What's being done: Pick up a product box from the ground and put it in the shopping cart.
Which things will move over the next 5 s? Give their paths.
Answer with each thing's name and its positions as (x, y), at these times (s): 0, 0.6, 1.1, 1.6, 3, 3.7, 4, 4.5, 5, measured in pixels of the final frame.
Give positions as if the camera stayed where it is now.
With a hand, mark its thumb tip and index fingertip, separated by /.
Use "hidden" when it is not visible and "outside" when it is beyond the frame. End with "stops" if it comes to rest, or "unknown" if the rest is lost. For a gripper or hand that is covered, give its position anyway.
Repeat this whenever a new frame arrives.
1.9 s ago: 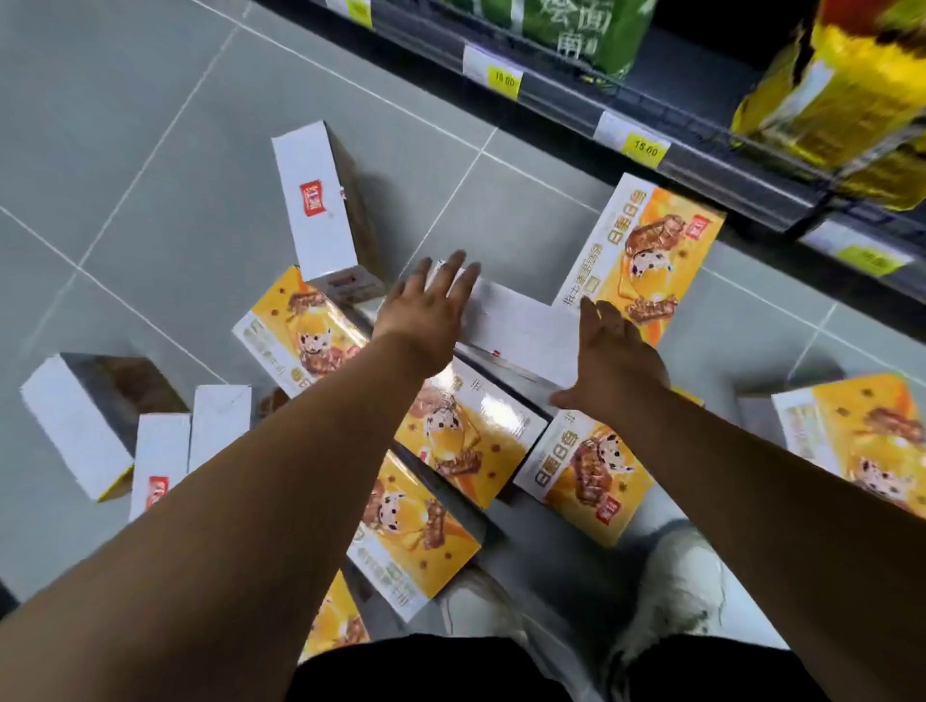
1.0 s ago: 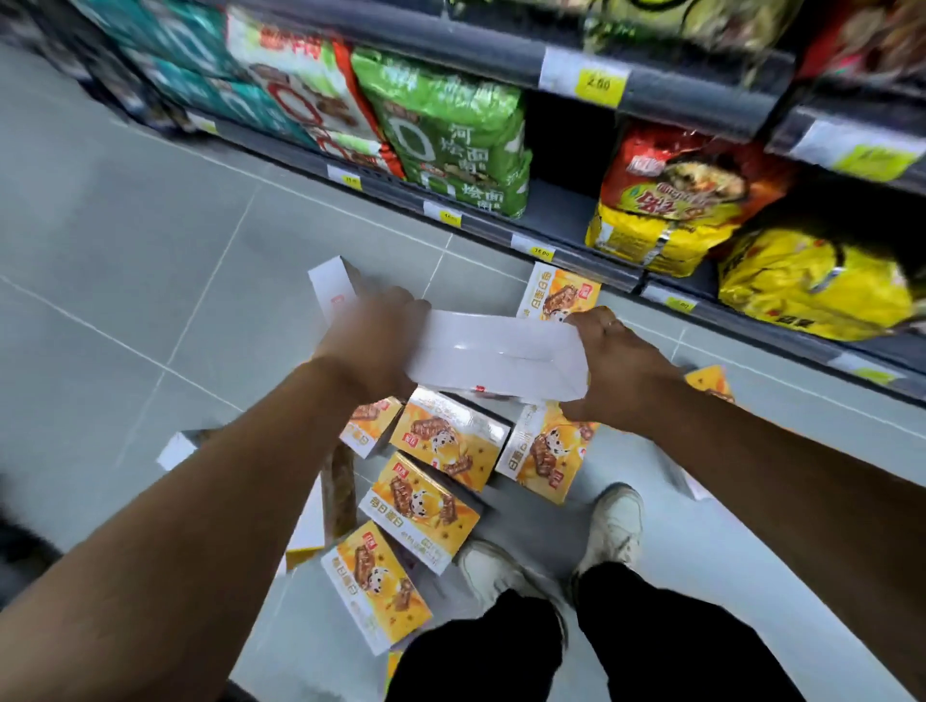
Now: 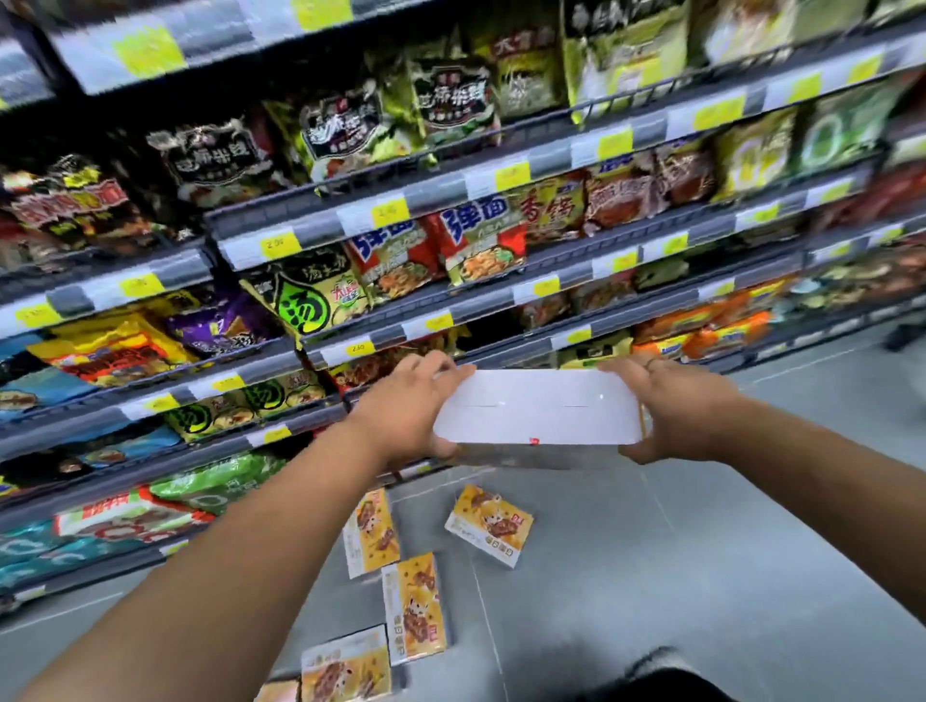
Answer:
yellow and white snack box: (538, 414) outside outside outside outside outside outside outside hidden
left hand: (466, 443)/(476, 360) (782, 293)/(803, 243) outside outside outside outside outside outside outside
right hand: (618, 454)/(599, 361) outside outside outside outside outside outside outside outside

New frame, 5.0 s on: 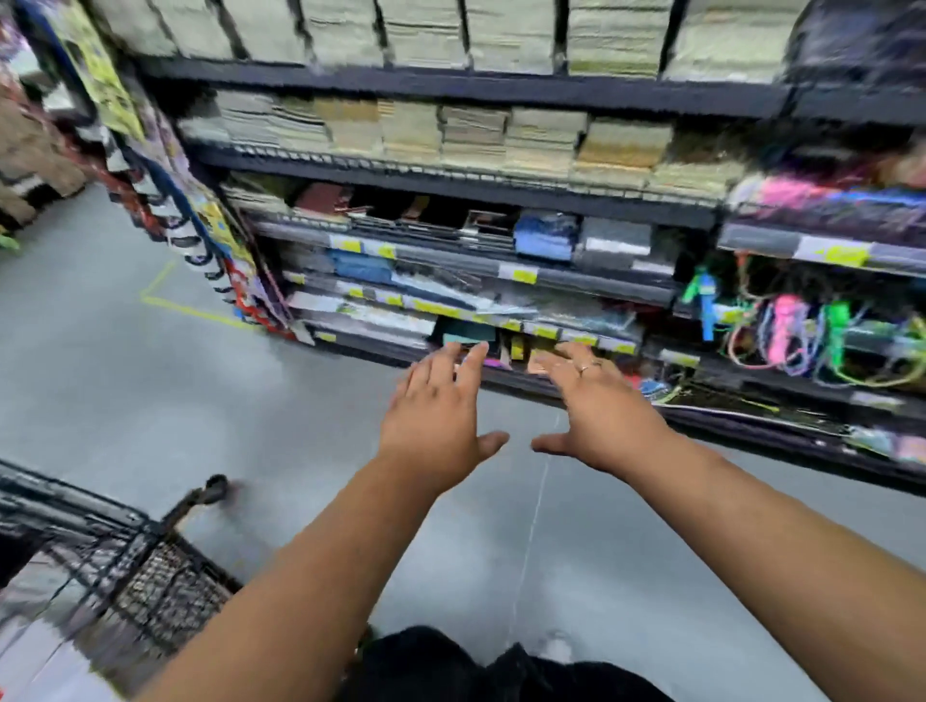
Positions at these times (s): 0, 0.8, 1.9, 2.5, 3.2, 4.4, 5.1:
left hand: (512, 421)/(481, 327) outside outside outside outside outside unknown
right hand: (525, 443)/(534, 345) outside outside outside outside outside unknown

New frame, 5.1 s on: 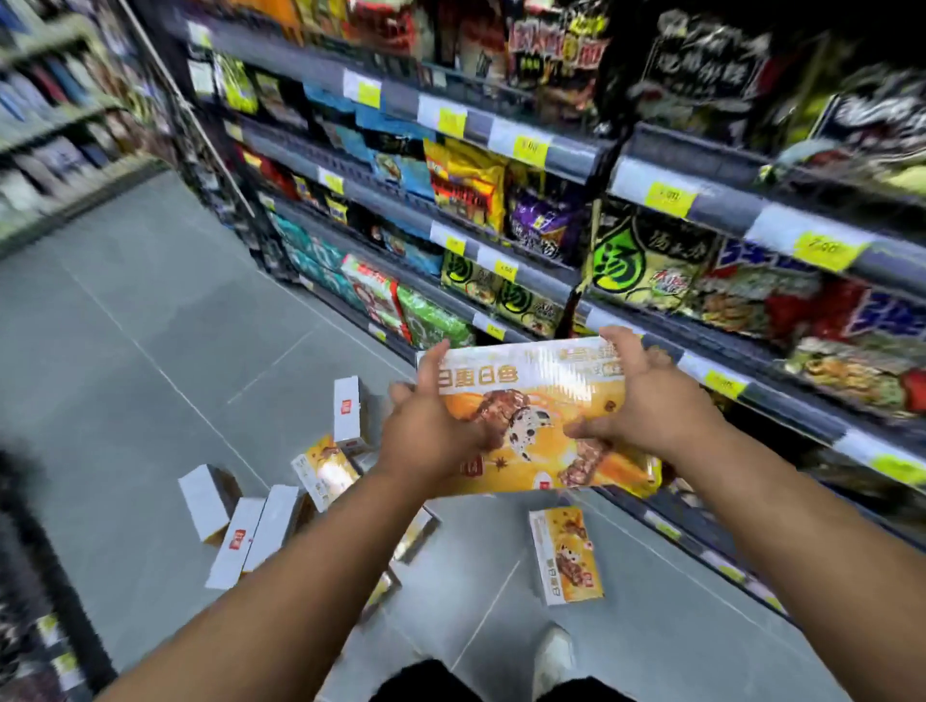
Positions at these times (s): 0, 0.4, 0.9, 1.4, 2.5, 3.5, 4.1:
yellow and white snack box: (531, 417) (634, 384) outside hidden hidden hidden hidden
left hand: (501, 418)/(449, 334) (581, 373)/(545, 231) outside unknown
right hand: (570, 430)/(609, 328) (677, 440)/(812, 301) outside unknown

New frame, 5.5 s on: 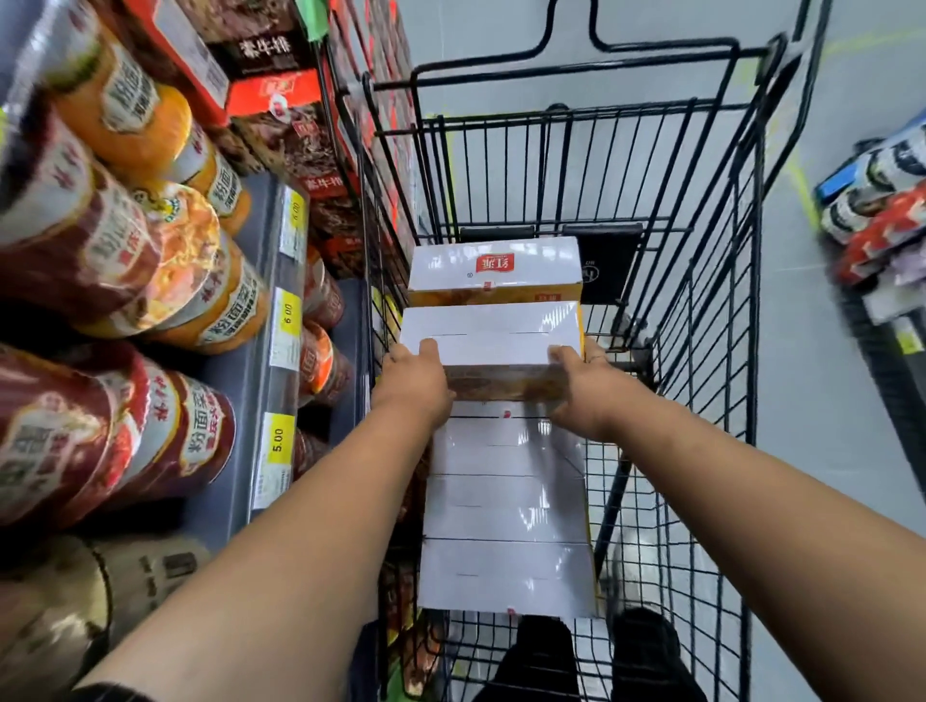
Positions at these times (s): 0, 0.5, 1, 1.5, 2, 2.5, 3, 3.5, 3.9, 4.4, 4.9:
yellow and white snack box: (492, 347) (457, 338) (457, 338) hidden hidden hidden hidden hidden hidden hidden hidden
left hand: (447, 389)/(427, 346) (679, 416)/(679, 275) unknown
right hand: (553, 406)/(553, 345) (718, 447)/(792, 308) unknown

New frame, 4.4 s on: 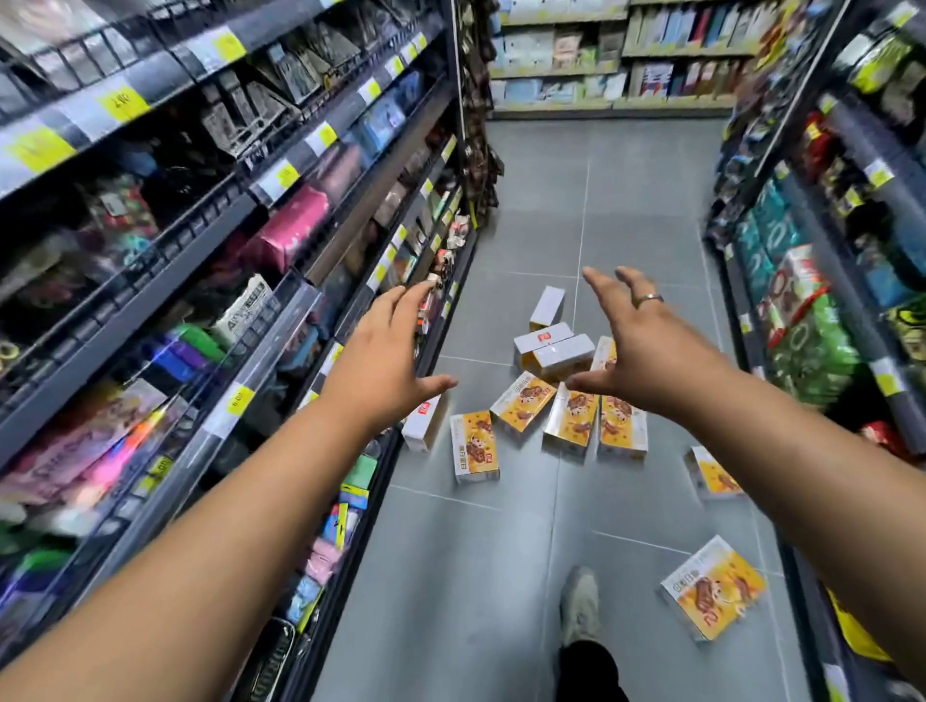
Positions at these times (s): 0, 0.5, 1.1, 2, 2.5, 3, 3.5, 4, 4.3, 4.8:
yellow and white snack box: (424, 420) (424, 420) (424, 420) (426, 415) (429, 423) (430, 402) (424, 358) (385, 293) (357, 271) (209, 303)
left hand: (457, 379)/(423, 280) (433, 316)/(395, 263) (407, 321)/(378, 294) (425, 411)/(402, 403) (431, 425)/(402, 419) (427, 405)/(401, 401) (415, 353)/(384, 351) (384, 292)/(342, 269) (362, 257)/(304, 241) (237, 275)/(118, 276)
right hand: (566, 383)/(588, 264) (487, 287)/(482, 223) (419, 303)/(422, 268) (429, 399)/(428, 374) (428, 409)/(420, 382) (434, 392)/(422, 362) (425, 337)/(421, 304) (400, 266)/(395, 224) (388, 230)/(375, 182) (274, 234)/(220, 160)

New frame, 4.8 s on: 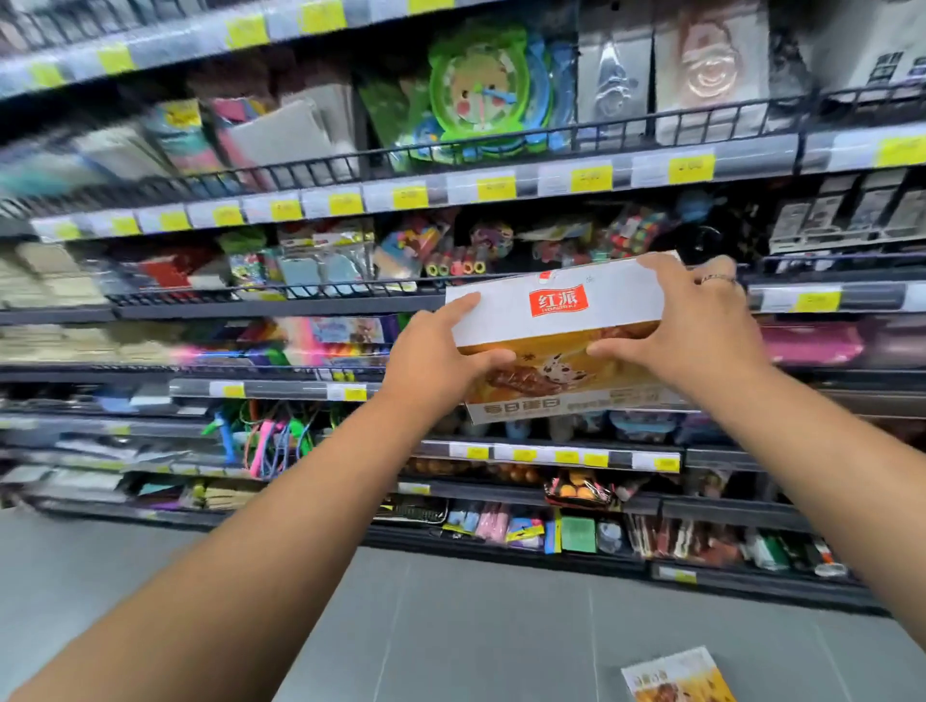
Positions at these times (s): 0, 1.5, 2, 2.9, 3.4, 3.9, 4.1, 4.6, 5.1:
yellow and white snack box: (564, 337) outside outside outside outside outside outside outside outside
left hand: (515, 348)/(475, 287) outside outside outside outside outside outside outside outside
right hand: (584, 349)/(641, 264) outside outside outside outside outside outside outside outside

